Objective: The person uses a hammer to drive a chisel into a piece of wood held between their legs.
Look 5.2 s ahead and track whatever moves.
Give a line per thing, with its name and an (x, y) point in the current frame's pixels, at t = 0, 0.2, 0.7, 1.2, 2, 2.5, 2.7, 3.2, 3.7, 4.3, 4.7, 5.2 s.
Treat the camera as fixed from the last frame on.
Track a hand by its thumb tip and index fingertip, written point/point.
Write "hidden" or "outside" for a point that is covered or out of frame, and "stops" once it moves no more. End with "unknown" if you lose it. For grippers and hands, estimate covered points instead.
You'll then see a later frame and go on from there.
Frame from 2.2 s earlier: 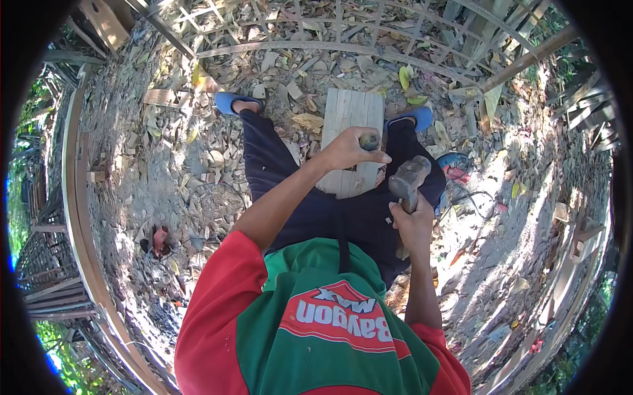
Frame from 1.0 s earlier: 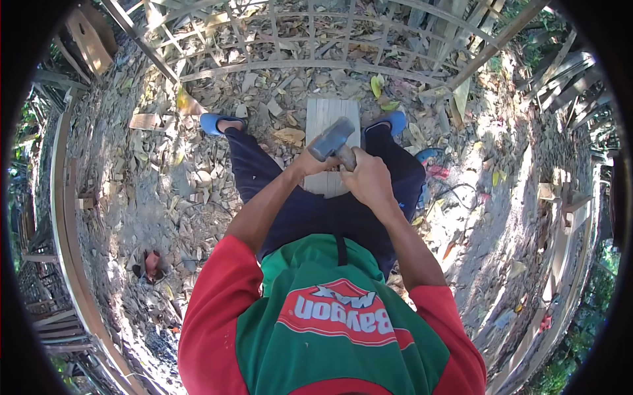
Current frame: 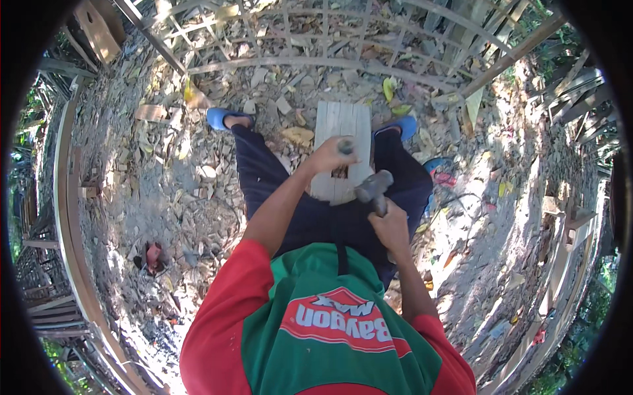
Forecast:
short-handled sledge hammer: (375, 189) (390, 222) (388, 212) (391, 214) (393, 216) (362, 190) (359, 150) (356, 151) (401, 195) (390, 221) stops
wood chisel: (345, 149) (342, 160) (348, 184) (351, 194) (350, 190) (346, 181) (340, 170) (323, 140) (305, 109) (364, 165) (358, 198) (348, 192)
left hand: (360, 161)/(352, 157) (360, 166)/(351, 164) (369, 196)/(358, 188) (370, 208)/(360, 200) (367, 201)/(357, 193) (357, 193)/(357, 177) (354, 166)/(360, 155) (361, 172)/(363, 161) (306, 85)/(311, 92) (385, 177)/(377, 164) (373, 222)/(371, 210) (366, 214)/(360, 208)
right hand: (372, 215)/(378, 206) (386, 243)/(392, 239) (387, 233)/(390, 233) (390, 234)/(391, 232) (389, 235)/(393, 233) (361, 203)/(369, 191) (357, 175)/(362, 161) (362, 180)/(370, 174) (387, 222)/(393, 216) (390, 241)/(393, 242) stops

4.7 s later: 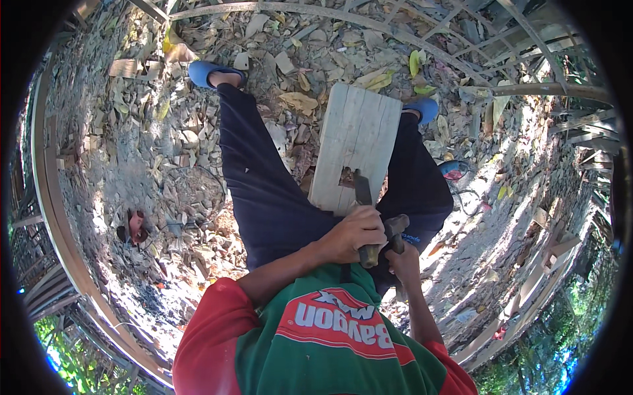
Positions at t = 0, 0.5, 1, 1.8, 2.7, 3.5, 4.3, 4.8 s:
short-handled sledge hammer: (396, 230) (393, 228) (392, 228) (393, 228) (394, 231) (399, 232) (414, 247) (430, 290)
wood chisel: (366, 222) (356, 215) (357, 215) (356, 214) (358, 212) (360, 212) (362, 210) (366, 212)
left hand: (378, 252)/(379, 244) (373, 244)/(368, 240) (373, 239)/(369, 235) (375, 236)/(369, 234) (376, 234)/(373, 227) (380, 226)/(373, 224) (383, 225)/(378, 219) (386, 219)/(379, 216)
right hand: (389, 252)/(392, 253) (389, 251)/(391, 251) (389, 251)/(392, 253) (389, 252)/(392, 253) (390, 253)/(392, 253) (388, 254)/(394, 252) (388, 258)/(399, 260) (383, 271)/(397, 267)

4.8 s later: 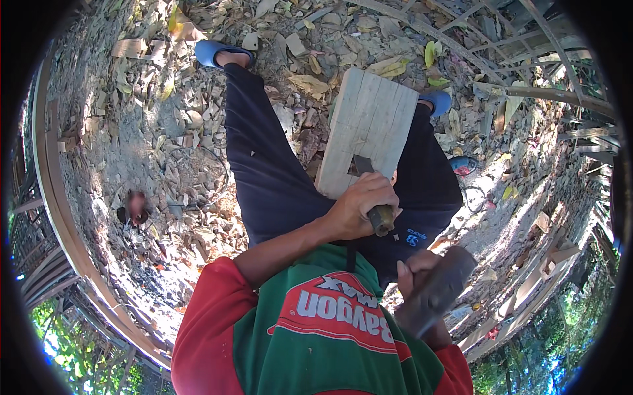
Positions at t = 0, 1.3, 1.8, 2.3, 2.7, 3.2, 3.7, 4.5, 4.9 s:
short-handled sledge hammer: (435, 290) (413, 163) (541, 361) hidden (538, 204) (410, 165) (408, 223) stops
wood chisel: (376, 204) hidden (400, 144) (394, 150) (392, 137) (380, 142) (370, 202) (367, 208) (368, 208)
left hand: (396, 214)/(390, 210) (411, 170)/(405, 157) (417, 172)/(413, 156) (409, 171)/(403, 160) (403, 153)/(395, 142) (393, 162)/(386, 148) (386, 219)/(377, 211) (383, 239)/(377, 230) (383, 237)/(379, 229)
right hand: (389, 267)/(404, 263) (397, 201)/(412, 188) (550, 371)/(567, 334) unknown

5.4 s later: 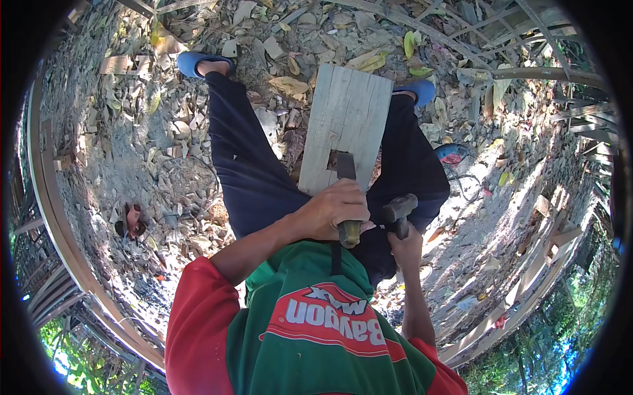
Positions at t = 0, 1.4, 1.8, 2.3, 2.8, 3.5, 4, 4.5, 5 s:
short-handled sledge hammer: (400, 211) (374, 325) (414, 288) (395, 169) (370, 192) (408, 174) (418, 139) (451, 211) (409, 209)
wood chisel: (348, 201) (349, 200) (358, 191) (363, 148) (368, 134) (384, 142) (389, 137) (334, 119) (306, 117)
left hand: (366, 229)/(359, 221) (370, 216)/(362, 211) (378, 204)/(370, 192) (385, 165)/(385, 150) (392, 158)/(393, 144) (399, 171)/(403, 152) (384, 159)/(391, 146) (368, 128)/(350, 119) (299, 70)/(300, 74)
right hand: (391, 233)/(397, 231) (367, 264)/(378, 266) (383, 261)/(398, 258) (391, 205)/(403, 191) (443, 234)/(448, 223) (407, 203)/(432, 177) (422, 193)/(438, 186) (428, 221)/(433, 227) (396, 224)/(402, 229)

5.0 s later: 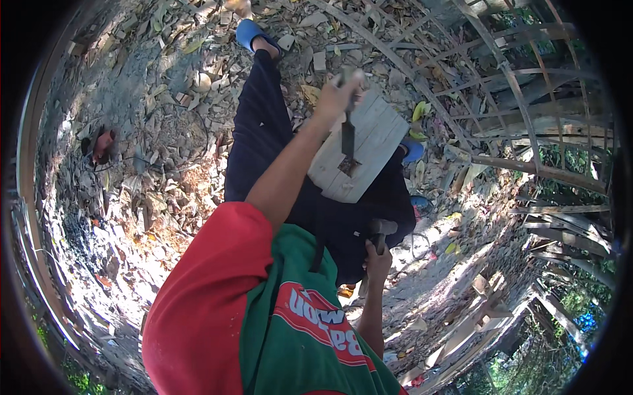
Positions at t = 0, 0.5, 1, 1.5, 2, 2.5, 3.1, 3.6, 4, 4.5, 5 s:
short-handled sledge hammer: (383, 231) (382, 245) (404, 249) (434, 261) (421, 228) (413, 218) (401, 235) (433, 243) (406, 228) (424, 212) (438, 259)
wood chisel: (348, 118) (375, 199) (380, 204) (380, 194) (385, 190) (378, 189) (366, 195) (379, 193) (373, 196) (386, 170) (373, 186)
left hand: (366, 83)/(359, 87) (387, 228)/(395, 217) (390, 232)/(398, 220) (392, 216)/(394, 202) (399, 213)/(397, 200) (394, 212)/(393, 199) (376, 217)/(379, 204) (391, 213)/(392, 202) (385, 210)/(386, 198) (404, 185)/(403, 172) (391, 199)/(386, 186)
right hand: (368, 241)/(370, 248) (369, 240)/(373, 249) (387, 256)/(388, 259) (403, 254)/(407, 258) (396, 227)/(403, 235) (393, 231)/(399, 240) (379, 240)/(386, 242) (399, 244)/(406, 247) (384, 236)/(392, 241) (397, 225)/(404, 225) (400, 232)/(410, 230)

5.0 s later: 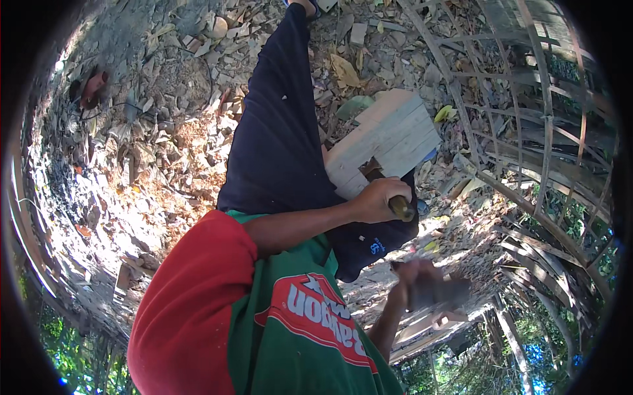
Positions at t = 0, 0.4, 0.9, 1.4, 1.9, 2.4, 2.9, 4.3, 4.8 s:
short-handled sledge hammer: (435, 291) (423, 224) (394, 241) (365, 231) (371, 228) (371, 226) (374, 229) (432, 189) (448, 211)
wood chisel: (392, 197) (389, 194) (382, 188) (474, 176) (397, 143) (384, 137) (390, 135) hidden hidden
left hand: (405, 216)/(404, 203) (400, 212)/(403, 201) (398, 202)/(389, 192) (482, 181)/(474, 163) (418, 164)/(405, 158) (407, 158)/(393, 153) (411, 155)/(398, 150) (401, 182)/(407, 168) (406, 179)/(413, 165)
right hand: (408, 257)/(418, 256) (399, 239)/(406, 243) (372, 244)/(376, 250) (355, 239)/(359, 242) (359, 235)/(358, 242) (359, 234)/(358, 240) (362, 234)/(359, 243) (412, 222)/(428, 213) (423, 236)/(436, 228)

